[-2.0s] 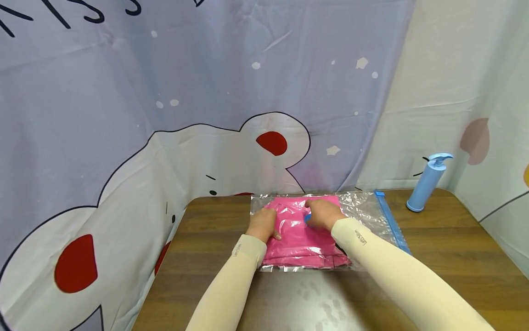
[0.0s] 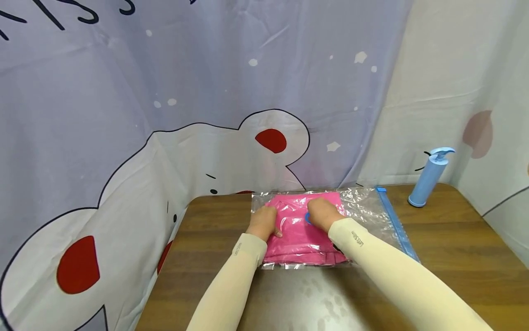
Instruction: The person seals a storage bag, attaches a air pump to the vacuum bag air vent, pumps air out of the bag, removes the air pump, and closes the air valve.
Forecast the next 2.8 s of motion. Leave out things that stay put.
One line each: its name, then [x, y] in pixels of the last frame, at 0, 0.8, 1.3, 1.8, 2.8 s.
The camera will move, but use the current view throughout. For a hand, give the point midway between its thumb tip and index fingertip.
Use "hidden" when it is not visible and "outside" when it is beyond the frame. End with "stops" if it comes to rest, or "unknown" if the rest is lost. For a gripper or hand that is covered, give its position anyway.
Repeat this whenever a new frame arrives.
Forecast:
blue round valve cap: [309, 217] [309, 217] [310, 218] [312, 219] [319, 208]

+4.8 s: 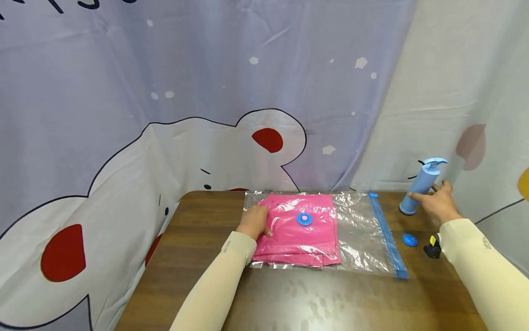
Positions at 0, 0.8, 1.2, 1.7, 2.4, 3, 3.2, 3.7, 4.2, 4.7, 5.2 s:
light blue hand air pump: [421, 188] [374, 169] [315, 193] [309, 195] stops
left hand: [267, 227] [268, 227] [268, 227] [269, 226] [299, 206] [306, 202] [305, 203] [306, 208] [308, 202] [307, 206] [308, 207]
right hand: [423, 185] [368, 170] [312, 187] [303, 193] [302, 191] [303, 186] [305, 179] [305, 181] [305, 181] [303, 179] [306, 184]

